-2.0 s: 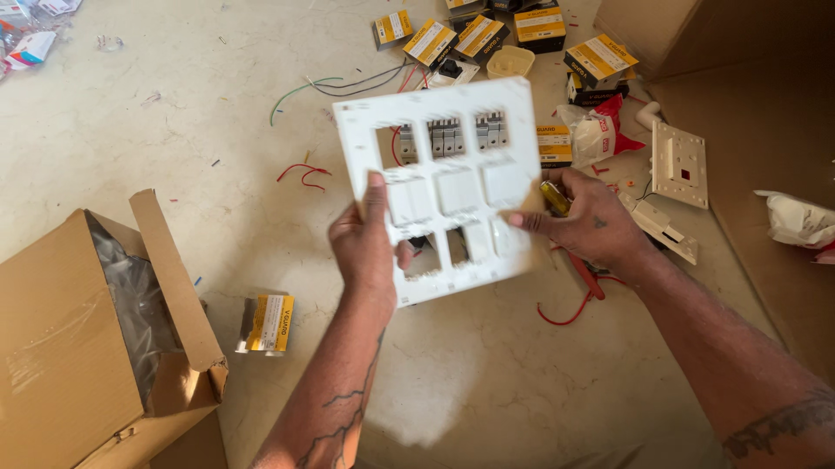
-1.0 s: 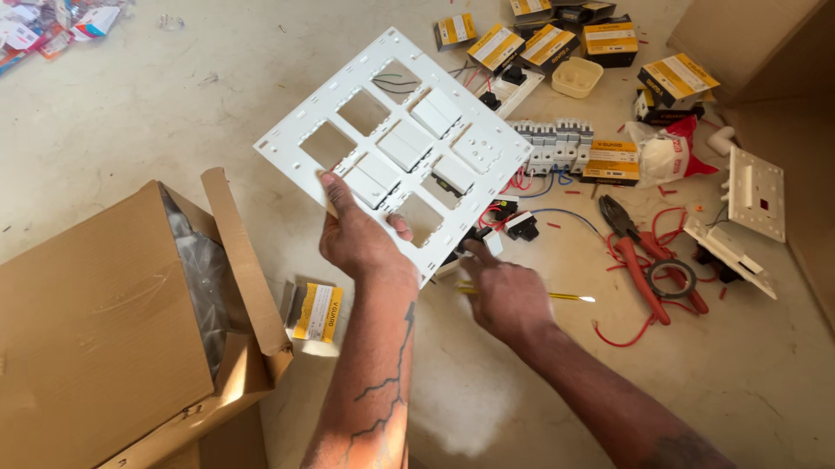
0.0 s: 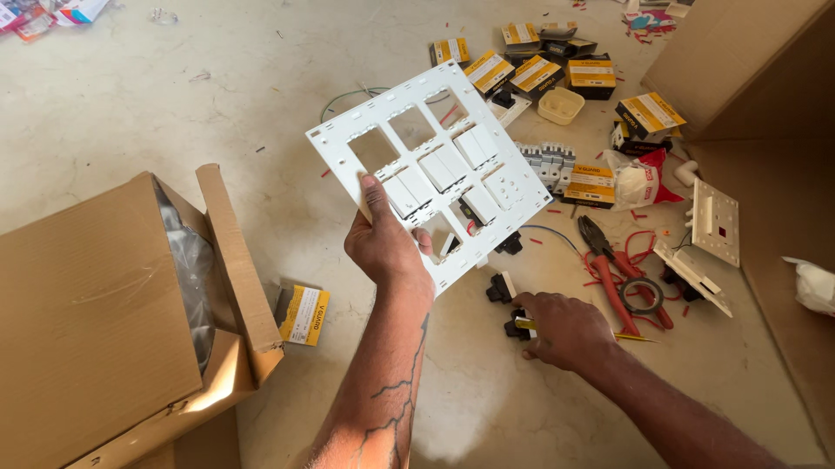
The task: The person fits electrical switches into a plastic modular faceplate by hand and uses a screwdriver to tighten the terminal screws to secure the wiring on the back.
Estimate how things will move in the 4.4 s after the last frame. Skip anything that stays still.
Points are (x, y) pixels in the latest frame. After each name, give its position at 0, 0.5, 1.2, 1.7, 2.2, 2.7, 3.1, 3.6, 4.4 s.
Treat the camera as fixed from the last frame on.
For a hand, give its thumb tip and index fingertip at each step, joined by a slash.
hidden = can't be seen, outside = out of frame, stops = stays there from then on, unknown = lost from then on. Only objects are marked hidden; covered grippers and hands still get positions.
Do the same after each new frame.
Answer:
white modular faceplate: (431, 176) (450, 170) (495, 187) (500, 196) (503, 197) (503, 194) (510, 182) (501, 181) (497, 180)
yellow screwdriver: (581, 331) (574, 314) (600, 296) (581, 281) (580, 291) (576, 290) (578, 285) (564, 274) (567, 321)
black and white switch: (522, 324) (514, 308) (647, 217) (616, 226) (591, 231) (594, 232) (586, 230) (575, 227) (576, 227)
left hand: (367, 174)/(398, 180) (386, 168)/(421, 182) (436, 181)/(460, 201) (446, 186)/(468, 201) (451, 187)/(473, 201) (450, 188)/(472, 204) (459, 182)/(476, 203) (442, 182)/(463, 195) (435, 180)/(458, 199)
right hand: (525, 355)/(519, 301) (534, 333)/(529, 293) (549, 257)/(540, 263) (524, 266)/(551, 246) (517, 271)/(542, 247) (514, 268)/(537, 251) (511, 268)/(549, 257) (519, 262)/(527, 280) (535, 252)/(532, 279)

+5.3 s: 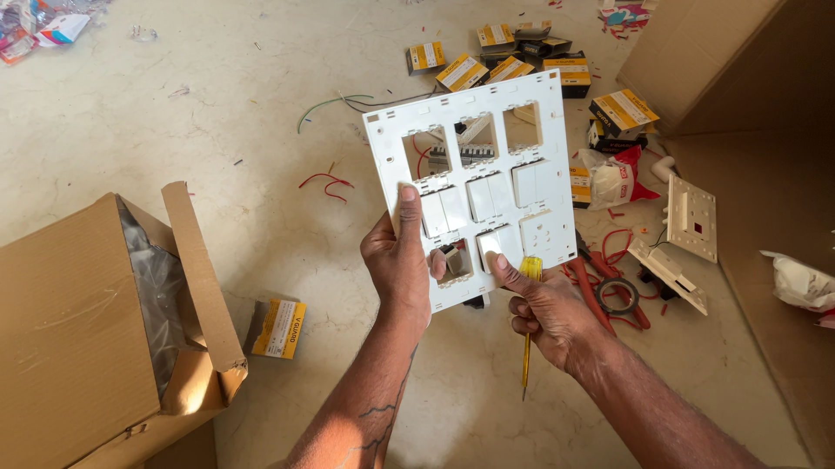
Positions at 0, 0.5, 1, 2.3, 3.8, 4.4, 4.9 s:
white modular faceplate: (474, 190) (476, 188) (482, 193) (416, 151) (412, 170) (438, 185) (450, 187)
yellow screwdriver: (528, 326) (532, 324) (531, 327) (536, 315) (523, 319) (519, 275) (518, 293)
black and white switch: (491, 250) (493, 249) (497, 253) (447, 218) (447, 224) (463, 231) (476, 237)
black and white switch: (478, 301) (478, 301) (478, 301) (478, 294) (489, 263) (459, 248) (460, 254)
left hand: (408, 190)/(432, 208) (412, 191)/(435, 207) (418, 194)/(439, 222) (348, 174)/(385, 195) (345, 185)/(380, 198) (375, 197)/(412, 210) (382, 207)/(420, 207)
right hand: (499, 260)/(505, 264) (498, 259)/(510, 271) (496, 263)/(507, 285) (490, 323)/(475, 284) (513, 261)/(494, 280) (472, 269)/(483, 247) (465, 282)/(484, 258)

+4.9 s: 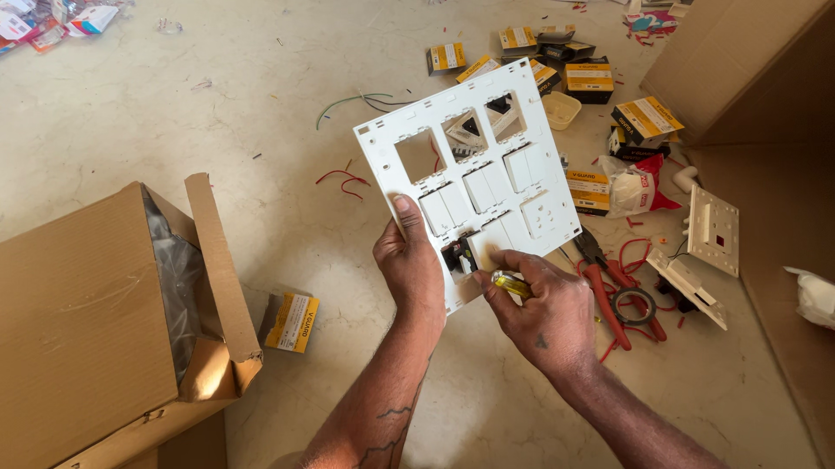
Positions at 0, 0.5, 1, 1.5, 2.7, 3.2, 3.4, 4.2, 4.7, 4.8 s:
white modular faceplate: (470, 184) (473, 179) (480, 181) (481, 179) (514, 187) (536, 193) (511, 198) (495, 195) (484, 203) (483, 202)
yellow screwdriver: (535, 294) (537, 302) (537, 304) (540, 303) (531, 334) (532, 328) (523, 330) stops
black and white switch: (494, 236) (500, 237) (506, 238) (505, 236) (526, 250) (539, 257) (525, 260) (515, 259) (504, 263) (505, 261)
black and white switch: (478, 251) (478, 252) (483, 253) (480, 252) (498, 264) (509, 267) (496, 274) (488, 274) (479, 277) (480, 276)
left hand: (401, 201)/(438, 203) (404, 199)/(442, 207) (409, 199)/(447, 212) (410, 200)/(448, 214) (442, 211)/(473, 223) (455, 201)/(481, 197) (467, 203)/(473, 198) (460, 200)/(460, 199) (455, 202)/(455, 202) (453, 202)/(455, 202)
right hand: (481, 280)/(501, 257) (480, 282)/(497, 264) (482, 281)/(498, 264) (477, 283)/(487, 250) (505, 261)/(518, 282) (510, 263)/(523, 279) (495, 272)/(511, 282) (489, 274)/(511, 281) (481, 286)/(501, 293) (481, 285)/(503, 291)

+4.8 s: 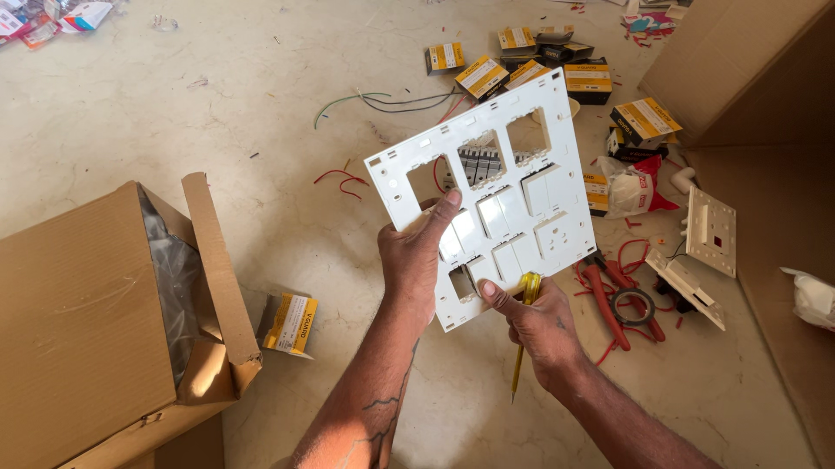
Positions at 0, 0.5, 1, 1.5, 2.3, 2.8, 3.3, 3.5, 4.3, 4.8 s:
white modular faceplate: (484, 201) (498, 206) (347, 170) (346, 176) (409, 194) (454, 204) (467, 207) (467, 207) (477, 205) (482, 200)
yellow screwdriver: (523, 335) (534, 340) (550, 296) (520, 296) (607, 338) (580, 339) (554, 314) (549, 319) (547, 331) (553, 331)
black and white switch: (506, 261) (518, 267) (405, 225) (403, 208) (461, 228) (497, 248) (513, 249) (515, 249) (522, 255) (525, 253)
black and white switch: (480, 275) (490, 279) (401, 231) (401, 228) (447, 254) (478, 268) (496, 262) (500, 266) (501, 276) (504, 276)
black and white switch: hidden hidden (465, 262) (470, 263) (572, 276) (535, 273) (498, 283) (497, 286) stops
left hand: (454, 200)/(455, 201) (466, 207)/(467, 204) (315, 183)/(337, 189) (312, 182)/(326, 186) (381, 191)/(385, 196) (425, 198)/(423, 204) (431, 208)/(430, 209) (429, 209)/(433, 211) (437, 208)/(441, 209) (441, 206)/(451, 209)
right hand: (481, 284)/(504, 290) (491, 288)/(514, 288) (515, 262)/(516, 274) (457, 277)/(480, 254) (593, 298)/(579, 268) (548, 293)/(525, 299) (508, 303)/(518, 274) (497, 314)/(518, 280) (496, 318)/(513, 289) (492, 315)/(516, 290)

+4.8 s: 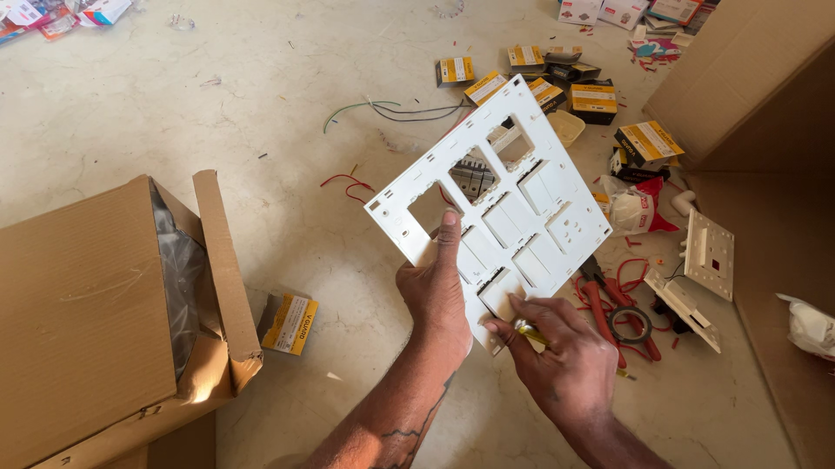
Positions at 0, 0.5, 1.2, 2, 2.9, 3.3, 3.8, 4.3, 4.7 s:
white modular faceplate: (491, 212) (496, 212) (519, 220) (378, 159) (380, 162) (444, 193) (470, 215) (489, 230) (516, 251)
yellow screwdriver: (555, 345) (559, 384) (549, 374) (565, 318) (575, 313) (608, 390) (618, 350) (629, 354) (640, 331)
black and white switch: (531, 267) (535, 269) (552, 284) (439, 203) (441, 207) (487, 249) (503, 269) (513, 286) (521, 312)
black and white switch: (509, 288) (512, 291) (529, 301) (427, 231) (428, 234) (465, 268) (477, 286) (486, 300) (492, 318)
black and white switch: (497, 300) (499, 304) (510, 311) (421, 250) (414, 250) (449, 282) (464, 296) (469, 307) (475, 320)
black and white switch: (502, 260) (502, 260) (502, 260) (502, 260) (503, 295) (570, 315) (591, 298) (605, 280) (627, 251)
left hand: (451, 216)/(459, 220) (449, 221)/(457, 223) (480, 229)/(485, 229) (336, 186)/(361, 187) (336, 179)/(359, 179) (403, 191)/(412, 192) (437, 206)/(437, 208) (455, 214)/(456, 212) (482, 228)/(482, 232)
right hand: (494, 326)/(519, 302) (504, 323)/(526, 317) (506, 318)/(522, 339) (526, 309)/(536, 323) (498, 309)/(514, 276) (609, 307)/(567, 297) (602, 278)/(595, 295) (625, 268)/(611, 288) (633, 265)/(612, 270)

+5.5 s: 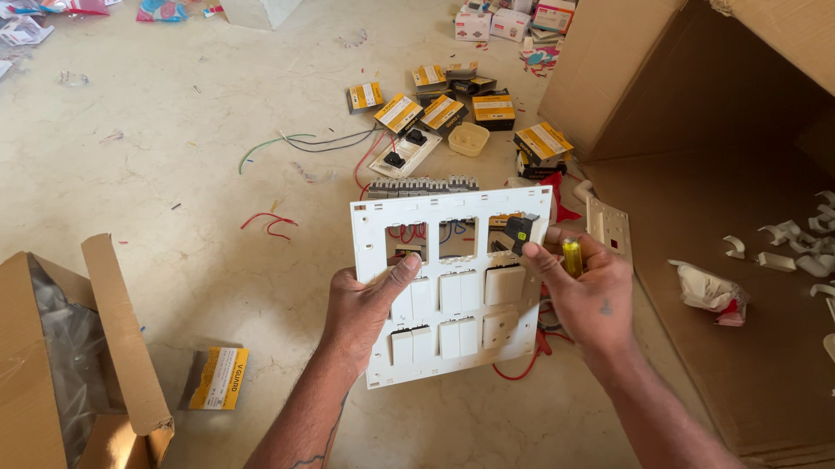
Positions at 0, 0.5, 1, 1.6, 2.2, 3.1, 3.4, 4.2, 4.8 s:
white modular faceplate: (449, 284) (455, 289) (455, 292) (450, 306) (442, 306) (273, 268) (260, 256) (298, 261) (391, 284)
yellow screwdriver: (574, 276) (562, 274) (567, 302) (554, 300) (554, 308) (502, 317) (466, 328) (489, 355) (505, 350)
black and white switch: (449, 339) (450, 341) (443, 344) (443, 359) (431, 363) (313, 306) (305, 291) (341, 294) (410, 328)
black and white switch: (421, 344) (424, 347) (419, 350) (418, 365) (406, 367) (294, 324) (292, 310) (328, 312) (390, 341)
black and white switch: (402, 348) (406, 350) (401, 354) (399, 370) (387, 371) (280, 335) (281, 323) (316, 325) (374, 350)
black and white switch: (522, 234) (513, 242) (516, 252) (510, 257) (505, 270) (304, 201) (276, 191) (306, 195) (428, 221)
black and white switch: (380, 292) (380, 292) (380, 292) (380, 292) (380, 292) (380, 292) (380, 292) (437, 315) (484, 280)
left hand: (415, 263)/(417, 265) (427, 269)/(427, 274) (436, 275)/(433, 275) (433, 281)/(427, 288) (428, 284)/(419, 293) (250, 235)/(244, 235) (239, 231)/(241, 238) (274, 232)/(282, 248) (373, 253)/(374, 273)
right hand: (530, 248)/(539, 238) (511, 252)/(534, 252) (520, 260)/(530, 253) (515, 264)/(521, 261) (502, 288)/(509, 273) (467, 314)/(468, 314) (410, 329)/(422, 319) (446, 314)/(432, 307) (519, 261)/(460, 285)

